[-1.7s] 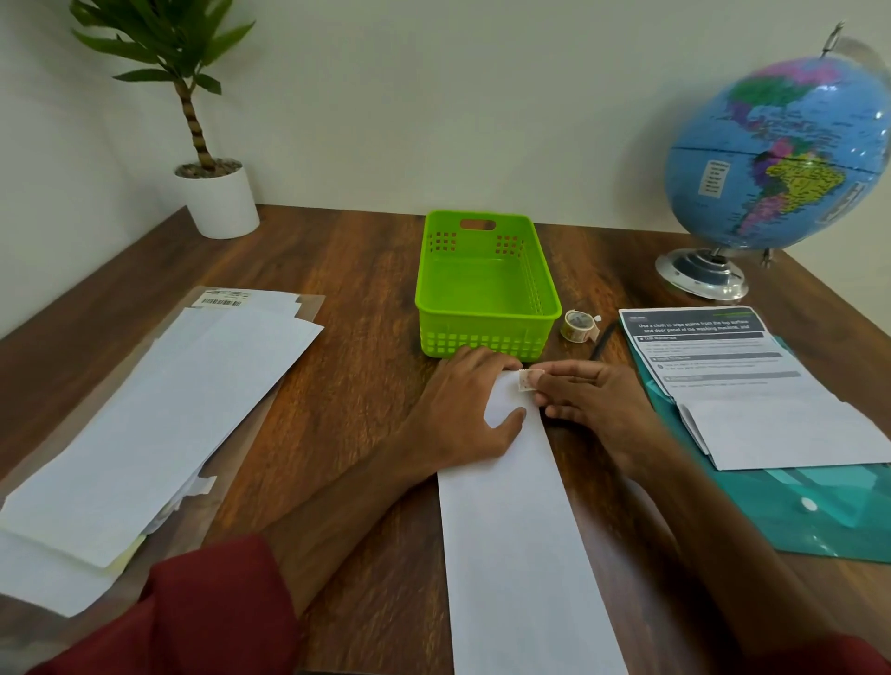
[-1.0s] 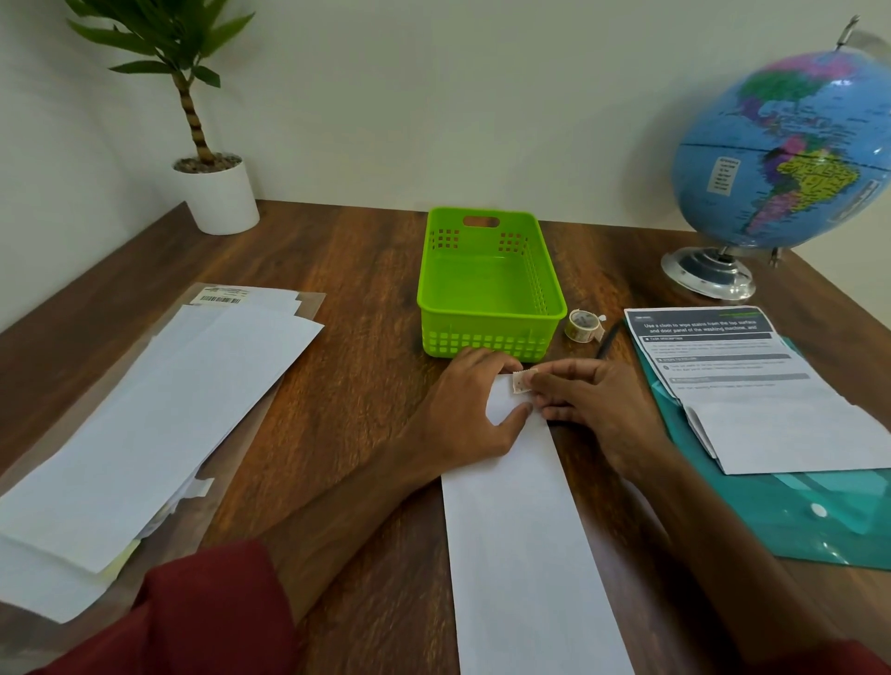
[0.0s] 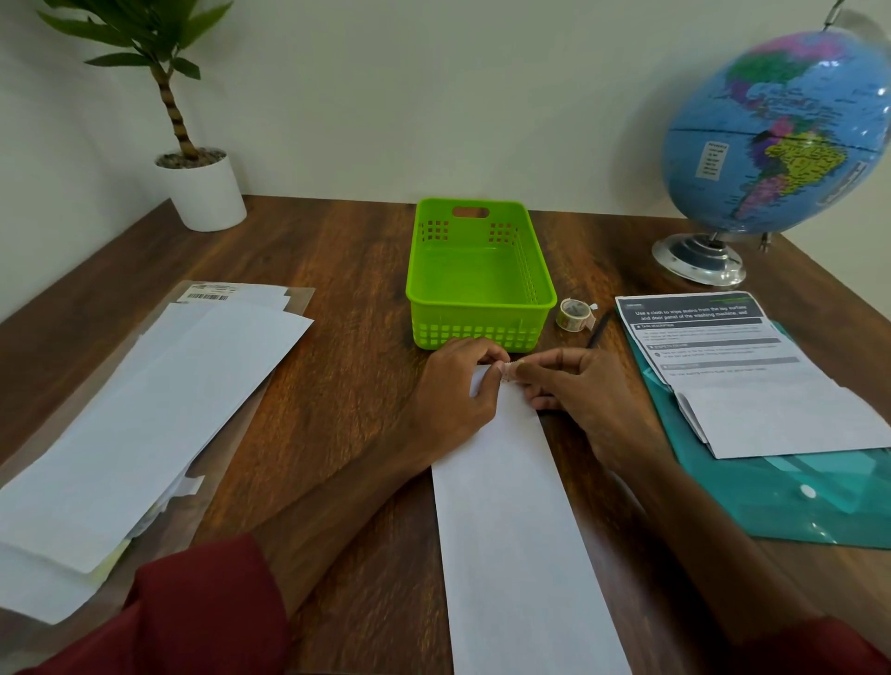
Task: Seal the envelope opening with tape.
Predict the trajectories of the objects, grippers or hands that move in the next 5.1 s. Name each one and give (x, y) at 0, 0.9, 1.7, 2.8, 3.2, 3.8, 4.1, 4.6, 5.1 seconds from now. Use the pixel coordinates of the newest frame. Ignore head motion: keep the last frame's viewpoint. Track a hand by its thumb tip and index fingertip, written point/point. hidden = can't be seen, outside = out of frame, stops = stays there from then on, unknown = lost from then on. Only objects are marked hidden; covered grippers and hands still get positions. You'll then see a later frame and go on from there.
white envelope: (512, 515) (510, 516) (509, 513) (506, 516) (503, 515) (556, 459) (499, 383) (431, 351) (463, 293)
small piece of patterned tape: (508, 372) (511, 370) (513, 370) (512, 372) (509, 370) (585, 311) (504, 236) (430, 235) (456, 245)
left hand: (497, 364)/(502, 360) (496, 362)/(503, 359) (494, 362)/(503, 358) (501, 359)/(499, 367) (489, 358)/(497, 362) (530, 360)/(533, 372) (456, 289)/(459, 296) (388, 263)/(389, 279) (398, 269)/(410, 277)
right hand: (513, 366)/(517, 367) (518, 366)/(529, 360) (522, 366)/(523, 351) (523, 359)/(521, 347) (520, 371)/(521, 344) (603, 312)/(624, 286) (548, 338)/(563, 303) (459, 470)/(441, 393) (531, 352)/(519, 328)

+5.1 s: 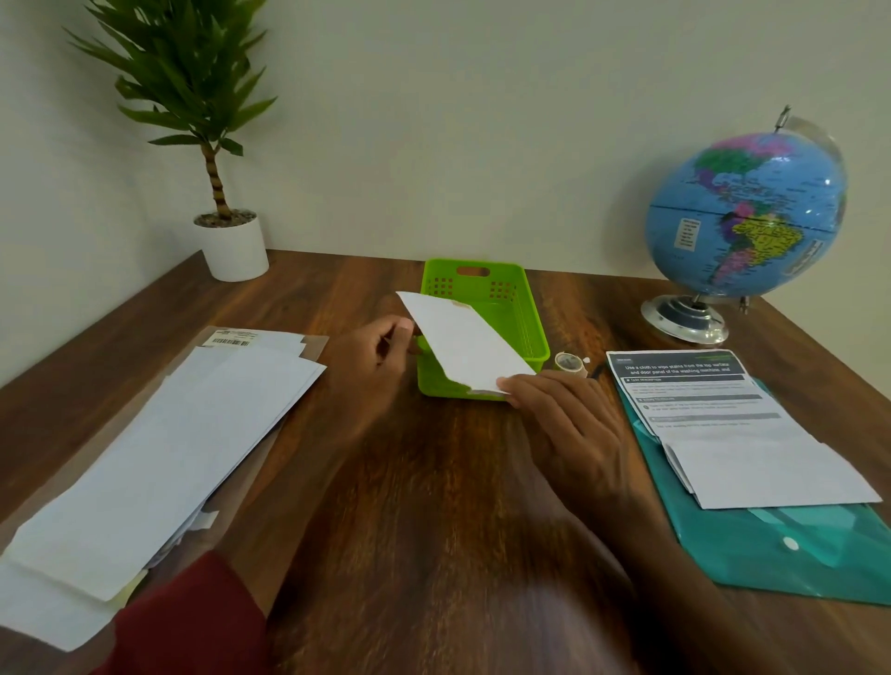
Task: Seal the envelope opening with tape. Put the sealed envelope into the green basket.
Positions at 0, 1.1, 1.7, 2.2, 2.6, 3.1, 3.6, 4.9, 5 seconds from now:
white envelope: (466, 345) (469, 326) (481, 332) stops
printed document sheet: (716, 422) (716, 422) (716, 422) (716, 422) (726, 418) (731, 435) (763, 469) (751, 462) (748, 466)
stack of printed documents: (766, 472) (766, 472) (766, 472) (766, 472) (819, 475) (827, 499) (858, 552) outside outside
left hand: (409, 323)/(419, 329) (429, 345)/(428, 343) (429, 347)/(429, 337) (468, 383)/(480, 373) (470, 386)/(482, 378) (476, 393)/(488, 384) (494, 412)/(508, 411) (511, 430)/(523, 430) (527, 440)/(538, 441)
right hand: (526, 400)/(515, 379) (492, 365)/(470, 341) (545, 359)/(540, 343) (688, 467)/(653, 425) (701, 471)/(671, 420) (730, 467)/(707, 441) (716, 546)/(718, 531) (665, 467)/(674, 474) (665, 462)/(674, 476)

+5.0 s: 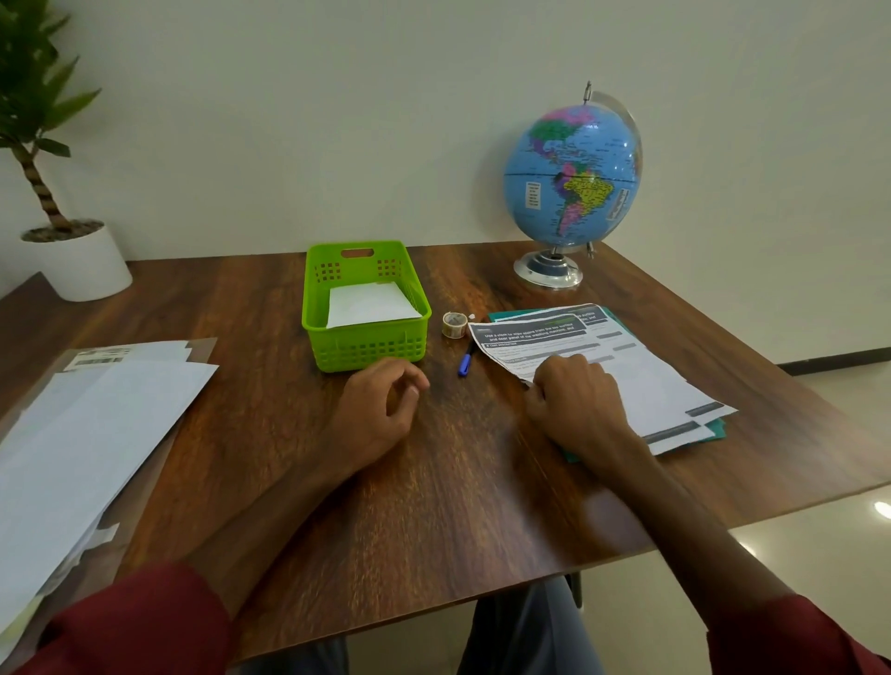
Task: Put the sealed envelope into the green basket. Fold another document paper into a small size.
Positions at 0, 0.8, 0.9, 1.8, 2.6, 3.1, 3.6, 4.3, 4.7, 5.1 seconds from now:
printed document sheet: (588, 367) (527, 418) (526, 419) (476, 441) (497, 430) (441, 457) (408, 452) (406, 455) (407, 446) (396, 405)
left hand: (420, 387)/(429, 386) (452, 411)/(448, 407) (453, 411)/(450, 407) (396, 418)/(401, 410) (392, 390)/(400, 388) (355, 366)/(349, 338) (347, 366)/(326, 341) (321, 349)/(332, 366) (339, 360)/(328, 338) (312, 333)/(300, 317)
right hand: (531, 380)/(540, 389) (452, 433)/(452, 422) (451, 437)/(449, 420) (509, 395)/(547, 355) (565, 341)/(557, 333) (480, 356)/(474, 355) (443, 348)/(438, 359) (455, 331)/(460, 332) (448, 317)/(448, 322) (432, 329)/(424, 321)

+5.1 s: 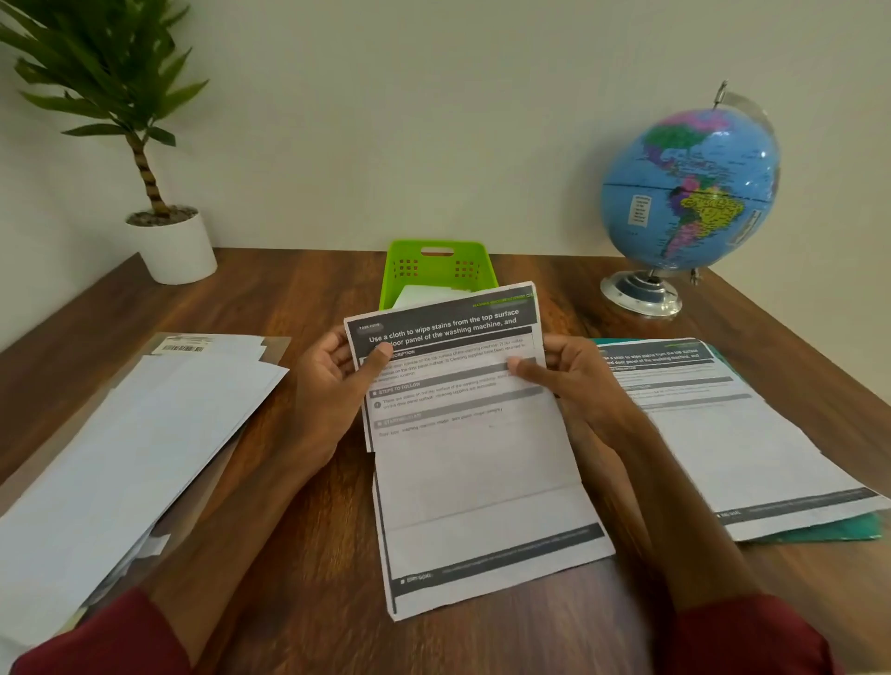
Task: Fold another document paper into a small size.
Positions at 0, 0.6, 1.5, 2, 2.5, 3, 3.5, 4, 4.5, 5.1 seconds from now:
printed document sheet: (471, 443) (475, 441) (455, 440) (451, 405) (472, 412) (461, 388) (465, 363) (457, 380) (435, 419) (427, 434)
left hand: (388, 350)/(377, 330) (375, 357)/(395, 349) (412, 392)/(393, 354) (397, 360)/(395, 346) (375, 337)/(402, 349) (406, 380)/(388, 336) (387, 348)/(402, 350) (395, 380)/(389, 342) (356, 377)/(390, 387) (373, 392)/(398, 406)
right hand: (519, 360)/(508, 348) (539, 344)/(525, 348) (523, 389)/(514, 355) (527, 361)/(525, 340) (538, 351)/(528, 344) (535, 339)/(526, 325) (529, 355)/(528, 331) (547, 347)/(520, 352) (512, 392)/(495, 401) (450, 408)/(457, 422)

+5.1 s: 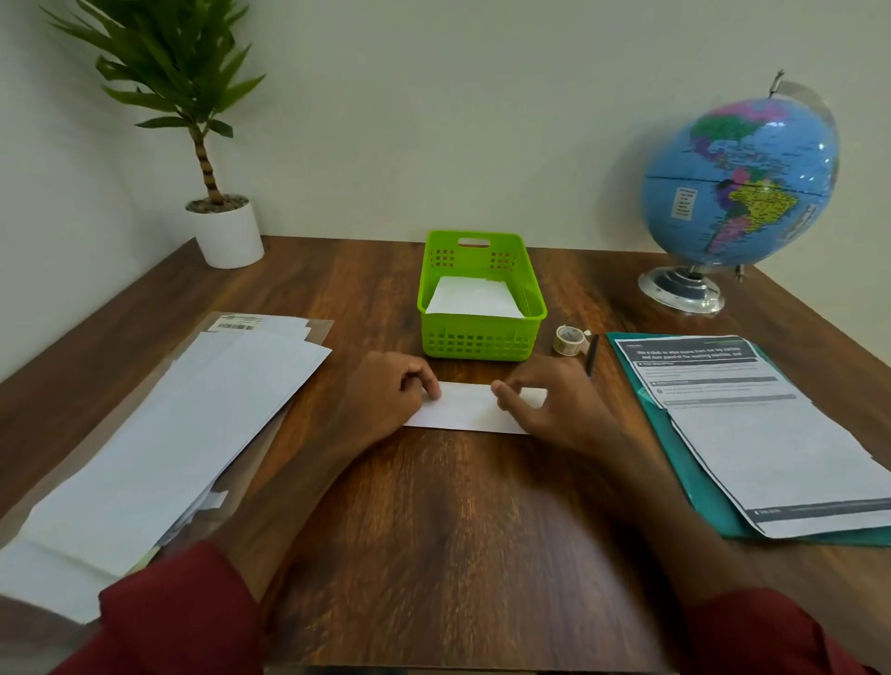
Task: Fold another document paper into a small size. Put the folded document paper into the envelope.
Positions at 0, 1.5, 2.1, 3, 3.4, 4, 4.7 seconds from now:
printed document sheet: (471, 408) (512, 428) stops
white envelope with yellow flap strip: (181, 437) (206, 312) (281, 316) (302, 408) (346, 400) (332, 405) (343, 404)
left hand: (412, 373)/(436, 388) (135, 287)/(142, 340) (213, 330)/(224, 329) (406, 465)/(354, 326) (436, 448)/(399, 336) (443, 452)/(405, 348) (439, 452)/(407, 353)
right hand: (487, 391)/(493, 405) (353, 456)/(355, 450) (367, 428)/(357, 416) (424, 379)/(417, 361) (444, 383)/(433, 350) (439, 379)/(433, 359) (442, 378)/(440, 371)

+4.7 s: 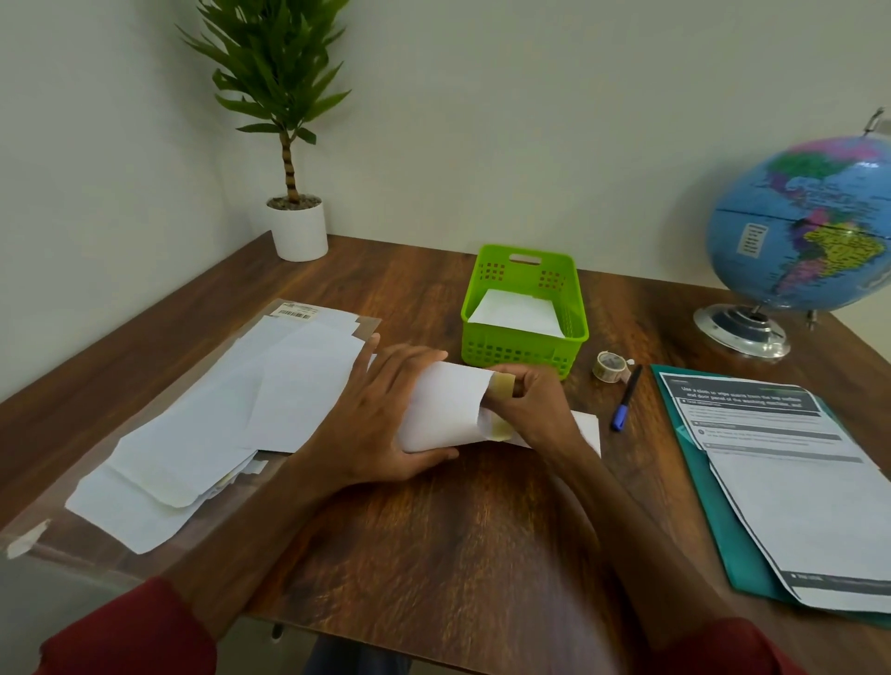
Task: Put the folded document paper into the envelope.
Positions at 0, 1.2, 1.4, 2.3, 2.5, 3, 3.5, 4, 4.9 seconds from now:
white envelope with yellow flap strip: (379, 397) (372, 388) (381, 393) (397, 403) (389, 396) (383, 393) (383, 391) (384, 386) (396, 394)
left hand: (461, 456)/(443, 357) (440, 433)/(408, 337) (449, 448)/(422, 345) (461, 455)/(448, 356) (452, 448)/(436, 351) (447, 442)/(428, 349) (445, 437)/(423, 344) (444, 435)/(421, 341) (495, 448)/(488, 351)
right hand: (474, 386)/(473, 379) (499, 339)/(497, 368) (494, 336)/(475, 371) (475, 367)/(460, 368) (488, 358)/(466, 375) (532, 332)/(498, 395) (522, 366)/(523, 383) (500, 416)/(501, 395) (504, 390)/(500, 391)

